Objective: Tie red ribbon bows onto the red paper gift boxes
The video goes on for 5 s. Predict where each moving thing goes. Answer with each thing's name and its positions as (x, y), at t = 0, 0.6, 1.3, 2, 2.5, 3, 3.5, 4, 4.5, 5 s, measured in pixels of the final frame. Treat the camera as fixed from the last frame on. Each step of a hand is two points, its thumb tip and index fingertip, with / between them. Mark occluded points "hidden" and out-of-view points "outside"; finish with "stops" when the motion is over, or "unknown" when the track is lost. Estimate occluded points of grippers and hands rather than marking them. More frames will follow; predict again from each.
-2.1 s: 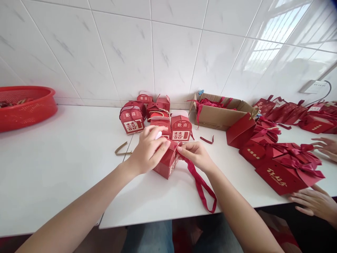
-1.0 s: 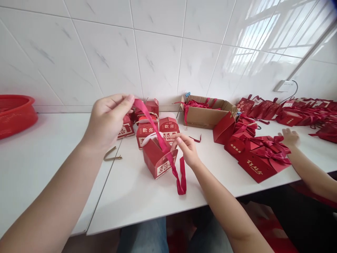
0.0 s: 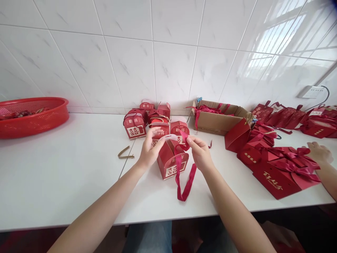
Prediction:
red paper gift box: (172, 161) (172, 165) (174, 169) (175, 169) (175, 170) (176, 172) (176, 173) (173, 173) stops
red satin ribbon: (179, 169) (185, 171) (186, 173) (186, 173) (186, 172) (186, 173) (187, 174) (186, 174) (184, 165) (183, 159)
left hand: (164, 137)/(163, 130) (172, 143)/(172, 143) (174, 148)/(171, 150) (175, 148)/(171, 151) (174, 149)/(171, 152) (174, 151)/(170, 151) (171, 149)/(168, 156) (169, 146)/(166, 155) (155, 137)/(155, 140) (140, 130)/(141, 134)
right hand: (187, 139)/(185, 145) (182, 141)/(183, 149) (181, 144)/(179, 148) (180, 145)/(180, 149) (180, 146)/(179, 147) (177, 149)/(178, 154) (179, 149)/(176, 153) (181, 152)/(177, 146) (183, 143)/(180, 145) (194, 164)/(175, 138)

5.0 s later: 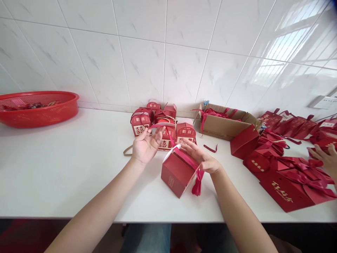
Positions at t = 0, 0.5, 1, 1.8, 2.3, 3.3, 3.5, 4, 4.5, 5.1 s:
red paper gift box: (179, 172) (175, 164) (175, 163) (174, 167) (173, 169) (171, 177) (171, 177) (170, 178) (172, 179) (169, 178)
red satin ribbon: (190, 161) (182, 164) (178, 166) (174, 160) (173, 159) (177, 158) (167, 172) (166, 177) (151, 165) (167, 142)
left hand: (149, 129)/(149, 132) (166, 146)/(165, 137) (174, 153)/(174, 143) (171, 154)/(174, 143) (176, 141)/(174, 145) (189, 130)/(181, 137) (160, 164)/(160, 166) (160, 182)/(156, 191) (141, 154)/(137, 162) (176, 115)/(164, 126)
right hand: (203, 166)/(183, 139) (185, 160)/(185, 148) (181, 161)/(181, 159) (179, 158)/(185, 159) (178, 161)/(184, 162) (177, 165)/(180, 166) (181, 165)/(180, 168) (178, 169)/(178, 170) (177, 169)/(177, 171) (175, 170)/(173, 169)

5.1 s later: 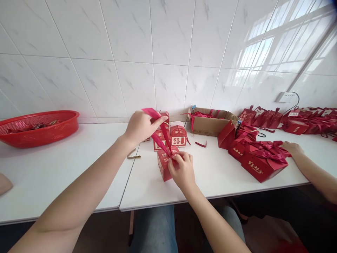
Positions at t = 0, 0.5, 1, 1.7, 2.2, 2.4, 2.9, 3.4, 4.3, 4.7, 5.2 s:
red satin ribbon: (163, 137) (166, 133) (159, 136) (153, 139) (152, 145) (154, 146) (153, 143) (162, 141) (160, 142) (156, 145) (164, 140)
left hand: (166, 118)/(159, 127) (178, 116)/(166, 117) (187, 110)/(179, 111) (144, 115)/(153, 107) (135, 116)/(141, 110) (134, 112)/(132, 107) (150, 98)/(148, 94) (158, 98)/(152, 98) (159, 102)/(159, 99) (160, 106)/(157, 103) (166, 101)/(164, 99)

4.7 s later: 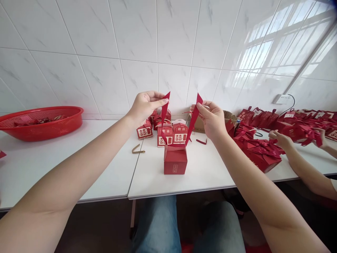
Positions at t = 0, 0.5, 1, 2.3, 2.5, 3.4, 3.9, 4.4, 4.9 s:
red satin ribbon: (164, 137) (171, 133) (170, 130) (182, 118) (184, 120) (173, 122) stops
left hand: (168, 102)/(166, 99) (175, 98)/(172, 96) (177, 98)/(174, 96) (183, 106)/(177, 104) (181, 109)/(175, 108) (173, 117)/(176, 120) (178, 124)/(178, 118) (174, 117)/(175, 116) (161, 116)/(163, 116)
right hand: (198, 104)/(201, 106) (195, 100)/(199, 102) (193, 99)/(197, 102) (180, 97)/(180, 108) (179, 101)/(180, 109) (181, 119)/(180, 124) (180, 116)/(178, 122) (184, 111)/(180, 114) (194, 116)/(191, 120)

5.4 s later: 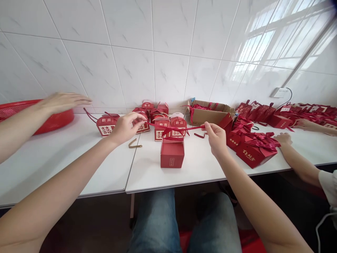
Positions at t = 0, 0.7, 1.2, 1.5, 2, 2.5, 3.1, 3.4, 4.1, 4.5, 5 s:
red paper gift box: (172, 153) (172, 153) (172, 153) (180, 153) (180, 155) (179, 155) (178, 155) (178, 155) (181, 153) (179, 155) (179, 155)
red satin ribbon: (173, 129) (172, 139) (176, 138) (182, 138) (183, 139) (182, 139) (180, 140) (180, 139) (183, 137) (180, 140) (179, 145)
left hand: (145, 122)/(146, 122) (143, 142)/(143, 144) (150, 134)/(154, 139) (172, 148)/(168, 149) (173, 139)/(170, 143) (175, 137)/(166, 140) (175, 137)/(166, 140) (175, 138)/(167, 141) (161, 133)/(156, 145) (152, 152)/(154, 160) (136, 152)/(138, 151)
right hand: (205, 122)/(201, 127) (208, 146)/(205, 152) (206, 145)/(203, 150) (205, 144)/(200, 149) (205, 140)/(200, 146) (206, 140)/(202, 147) (187, 149)/(186, 151) (186, 149)/(185, 152) (219, 121)/(218, 130) (210, 136)/(209, 141) (216, 142)/(215, 145)

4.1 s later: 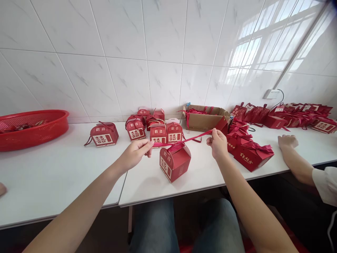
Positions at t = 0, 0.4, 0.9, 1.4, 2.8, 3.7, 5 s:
red satin ribbon: (177, 144) (175, 147) (175, 152) (174, 153) (173, 153) (173, 149) (180, 150)
left hand: (154, 142)/(149, 154) (146, 161)/(149, 170) (130, 162)/(132, 161) (156, 163)/(149, 169) (174, 164)/(171, 153) (170, 148)/(164, 156) (166, 152)/(172, 146)
right hand: (213, 126)/(212, 135) (206, 141)/(205, 146) (212, 147)/(212, 149) (211, 144)/(203, 146) (174, 159)/(174, 154) (180, 152)/(183, 160) (183, 145)/(180, 140)

